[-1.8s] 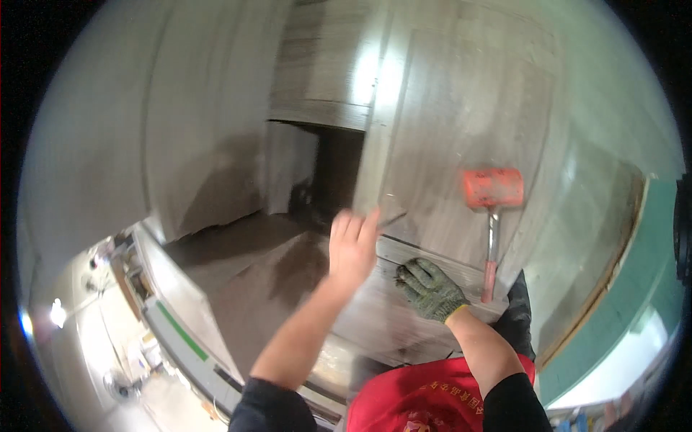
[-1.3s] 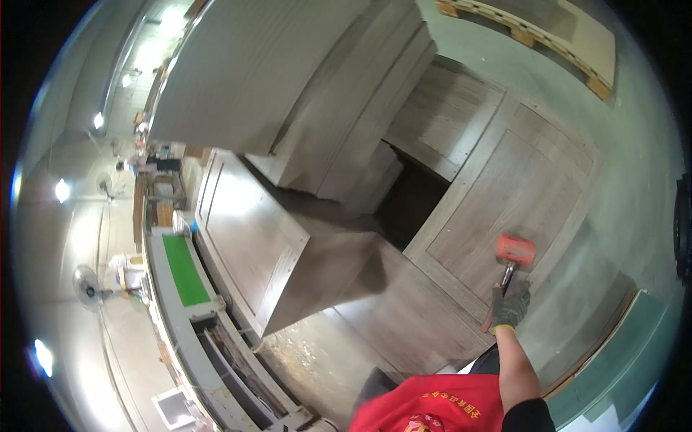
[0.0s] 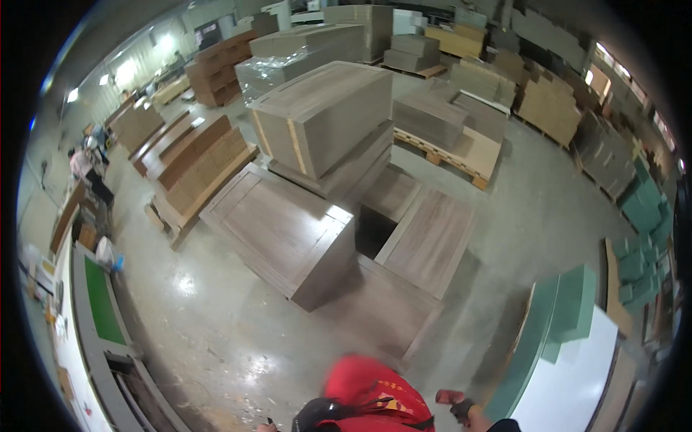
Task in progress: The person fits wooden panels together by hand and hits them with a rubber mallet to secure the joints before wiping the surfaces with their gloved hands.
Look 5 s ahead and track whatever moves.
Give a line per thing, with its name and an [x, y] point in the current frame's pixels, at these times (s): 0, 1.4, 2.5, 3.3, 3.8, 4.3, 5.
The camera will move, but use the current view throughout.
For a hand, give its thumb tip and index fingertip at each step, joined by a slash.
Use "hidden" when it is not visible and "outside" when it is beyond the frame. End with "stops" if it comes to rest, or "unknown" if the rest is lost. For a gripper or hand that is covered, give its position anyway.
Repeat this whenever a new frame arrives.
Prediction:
red rubber mallet: [451, 400] [386, 313] stops
flat metal scraper blade: [270, 421] [351, 293] [339, 263] [339, 252] [339, 245] hidden hidden
left hand: [268, 427]/outside [360, 295]/[346, 285] [328, 220]/[321, 209] [324, 221]/[318, 210] stops
right hand: [447, 411]/[451, 414] [359, 291]/[353, 294] [341, 263]/[344, 260] [334, 244]/[334, 243] [330, 251]/[319, 245] [338, 254]/[335, 255] [333, 250]/[333, 247]

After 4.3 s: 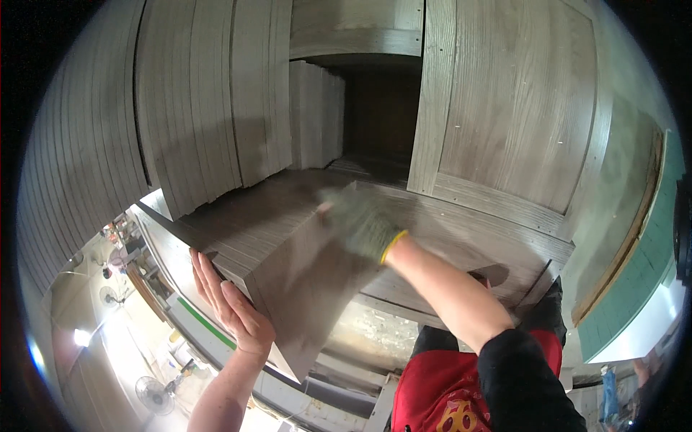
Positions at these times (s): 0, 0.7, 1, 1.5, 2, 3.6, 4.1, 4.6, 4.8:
flat metal scraper blade: hidden hidden hidden hidden hidden [197, 353] [378, 365] [470, 347] [490, 341]
right hand: [328, 220]/[329, 209] [304, 268]/[300, 255] [284, 291]/[272, 264] [298, 274]/[297, 255] [304, 263]/[296, 244] [249, 333]/[214, 319] [295, 258]/[292, 239] [437, 328]/[437, 319] [457, 321]/[458, 314]

